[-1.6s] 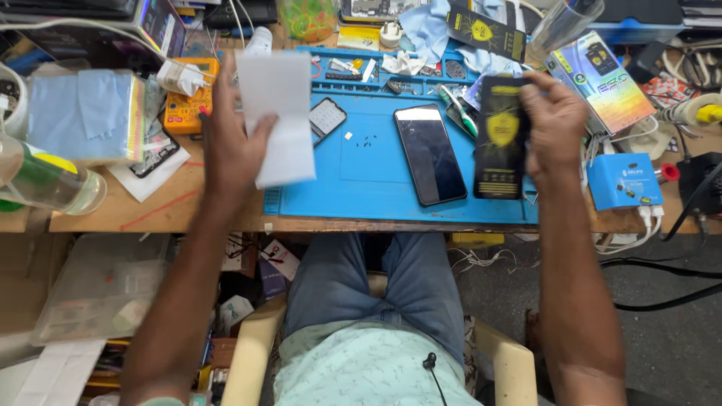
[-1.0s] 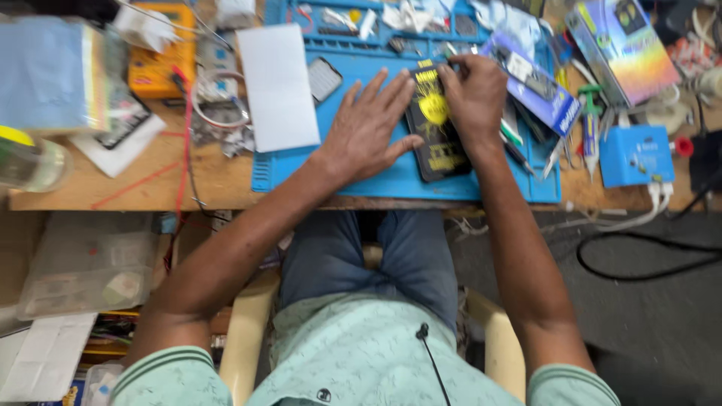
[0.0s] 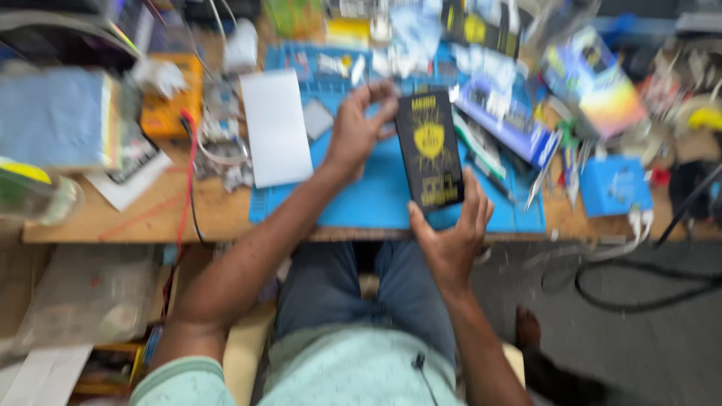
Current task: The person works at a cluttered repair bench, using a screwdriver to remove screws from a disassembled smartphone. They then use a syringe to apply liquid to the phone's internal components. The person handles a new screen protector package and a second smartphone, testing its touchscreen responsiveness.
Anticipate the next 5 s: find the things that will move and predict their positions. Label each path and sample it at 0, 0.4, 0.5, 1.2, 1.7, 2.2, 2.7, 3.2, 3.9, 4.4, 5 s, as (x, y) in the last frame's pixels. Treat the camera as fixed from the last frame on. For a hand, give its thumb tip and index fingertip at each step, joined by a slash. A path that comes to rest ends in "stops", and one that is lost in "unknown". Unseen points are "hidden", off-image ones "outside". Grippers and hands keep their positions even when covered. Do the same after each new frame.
black and yellow screen protector: (430, 148) (427, 148) (429, 149) (424, 129) (422, 126) (421, 133) (425, 138) (421, 139) (408, 129) (408, 128) (416, 82)
black smartphone: (433, 158) (421, 153) (423, 154) (424, 141) (413, 139) (411, 133) (409, 135) (412, 133) (401, 126) (407, 125) (423, 82)
left hand: (398, 106)/(397, 86) (405, 111)/(410, 82) (407, 112)/(411, 81) (398, 96)/(401, 66) (392, 92)/(396, 69) (394, 100)/(396, 71) (398, 109)/(399, 77) (394, 109)/(396, 79) (375, 98)/(374, 77) (374, 100)/(374, 79) (381, 54)/(377, 28)
right hand: (411, 206)/(468, 169) (443, 192)/(459, 161) (448, 191)/(458, 162) (461, 184)/(460, 161) (453, 182)/(457, 160) (453, 184)/(456, 163) (454, 189)/(457, 166) (451, 190)/(455, 168) (458, 188)/(458, 162) (442, 184)/(455, 160) (451, 142)/(462, 122)

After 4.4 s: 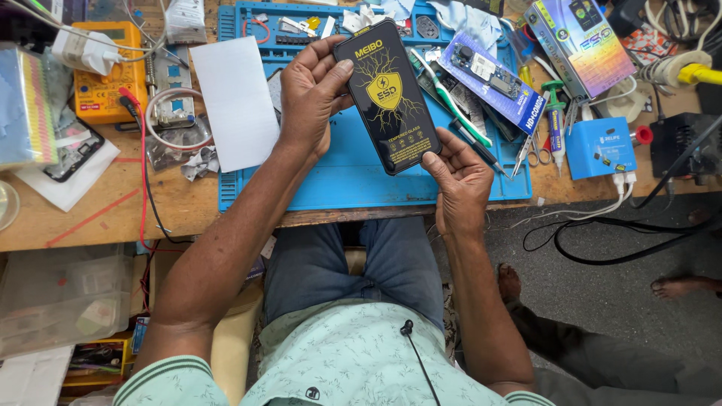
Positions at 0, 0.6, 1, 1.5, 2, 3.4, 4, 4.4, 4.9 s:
black and yellow screen protector: (387, 96) (393, 42) (382, 40) (393, 48) (395, 52) (581, 103) (550, 56) (520, 88) (546, 134)
black smartphone: (387, 99) (395, 45) (390, 39) (395, 46) (395, 52) (411, 130) (413, 134) (409, 138) (407, 152)
left hand: (348, 65)/(346, 40) (351, 9)/outside (340, 12)/outside (351, 23)/outside (356, 27)/outside (379, 72)/(390, 66) (390, 72)/(401, 68) (383, 82)/(389, 76) (375, 95)/(383, 85)
right hand: (426, 156)/(439, 129) (434, 110)/(444, 86) (416, 104)/(419, 86) (419, 108)/(420, 89) (421, 116)/(431, 91) (578, 141)/(583, 122) (551, 109)/(558, 91) (519, 140)/(522, 122) (522, 188)/(528, 173)

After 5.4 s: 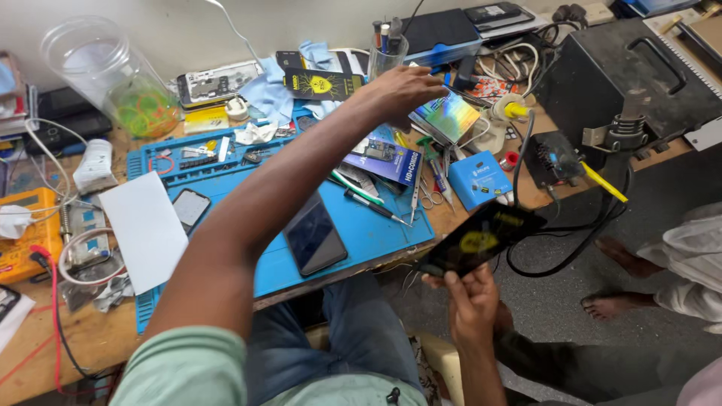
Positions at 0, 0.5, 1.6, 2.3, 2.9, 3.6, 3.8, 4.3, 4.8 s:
white translucent sleeve: (144, 231) (144, 231) (182, 245) (183, 253) (202, 231) (249, 211) (198, 214) (192, 286) (200, 283)
black and yellow screen protector: (481, 240) (454, 231) (356, 162) (329, 188) (324, 203) (302, 160) hidden hidden hidden
left hand: (407, 134)/(450, 90) (208, 175)/(167, 126) (215, 217)/(172, 165) (227, 216)/(191, 170) (231, 216)/(210, 174) (288, 179)/(268, 164) (212, 158)/(200, 144) (154, 242)/(144, 234) (177, 249)/(163, 241)
right hand: (451, 279)/(456, 266) (443, 260)/(440, 239) (405, 191)/(424, 166) (392, 197)/(394, 167) (380, 206)/(365, 172) (296, 192)/(307, 160) (311, 203)/(322, 164) (309, 241)/(341, 178) (355, 260)/(361, 229)

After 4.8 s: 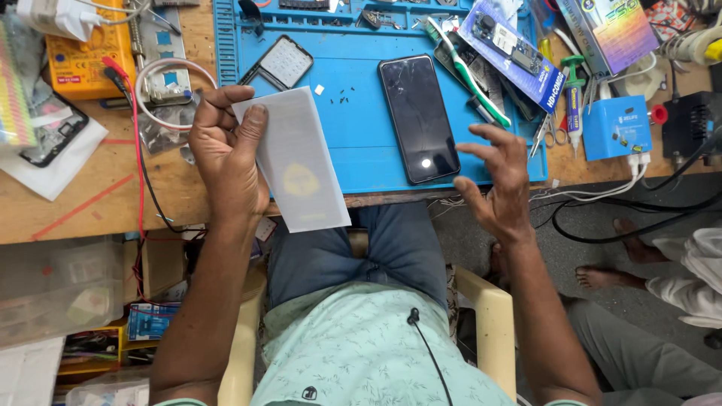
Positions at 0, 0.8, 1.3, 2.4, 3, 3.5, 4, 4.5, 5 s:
white translucent sleeve: (293, 160) (355, 181) (589, 44) (587, 19) stops
black smartphone: (419, 120) (419, 120) (419, 120) (419, 120) (419, 120) (419, 120) (398, 86) (392, 73) (391, 80)
left hand: (263, 111)/(247, 97) (310, 138)/(299, 131) (410, 159)/(415, 55) (254, 143)/(224, 113) (286, 147)/(268, 125) (350, 161)/(332, 116) (356, 79)/(389, 68) (350, 68)/(377, 54) (352, 67)/(382, 58)
right hand: (450, 180)/(462, 147) (384, 233)/(396, 189) (601, 69)/(628, 40) (410, 228)/(433, 202) (395, 243)/(409, 225) (397, 171)/(460, 113) (387, 181)/(448, 124) (386, 195)/(391, 153) (396, 164)/(417, 101)

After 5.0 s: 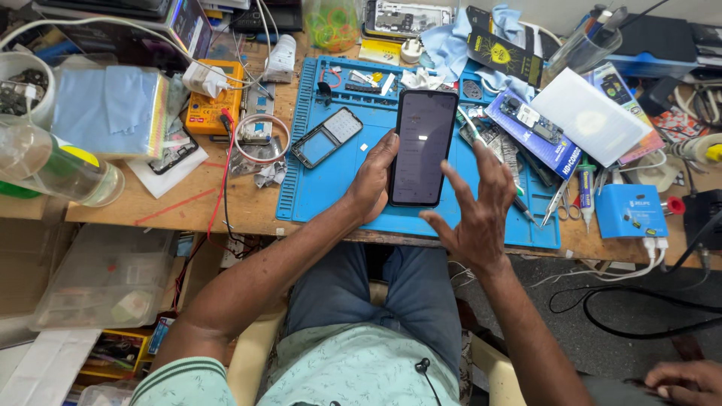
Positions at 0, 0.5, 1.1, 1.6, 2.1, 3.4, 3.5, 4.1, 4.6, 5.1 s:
right hand: (419, 214)/(443, 165) (426, 172)/(446, 134) (436, 194)/(453, 160) (431, 199)/(451, 155) (427, 184)/(451, 135) (447, 190)/(475, 139) (446, 196)/(472, 146) (435, 219)/(435, 179) stops

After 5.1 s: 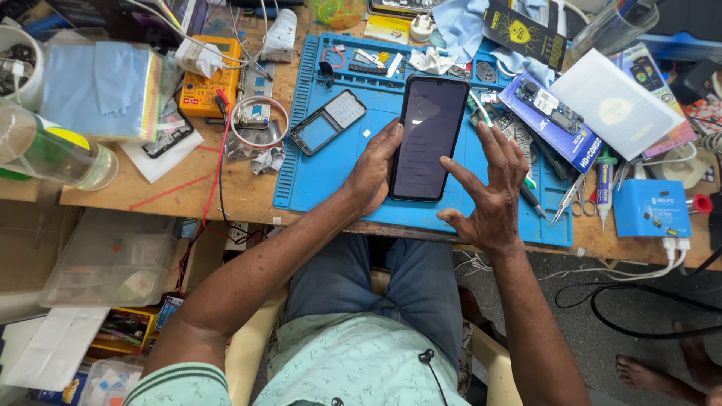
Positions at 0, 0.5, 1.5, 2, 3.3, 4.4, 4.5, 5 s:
black smartphone: (429, 139) (430, 137) (432, 135) (431, 134) (429, 135) (426, 138) (425, 138) (446, 152)
left hand: (397, 127)/(422, 122) (399, 126)/(422, 120) (396, 127)/(418, 118) (397, 127)/(421, 119) (396, 128)/(416, 117) (395, 128)/(419, 123) (394, 128)/(417, 123) (421, 144)/(446, 136)
right hand: (437, 213)/(440, 165) (431, 231)/(428, 182) (427, 233)/(428, 188) (418, 240)/(420, 193) (458, 218)/(452, 173) (440, 213)/(442, 159) (442, 209)/(453, 153) (417, 214)/(492, 165)

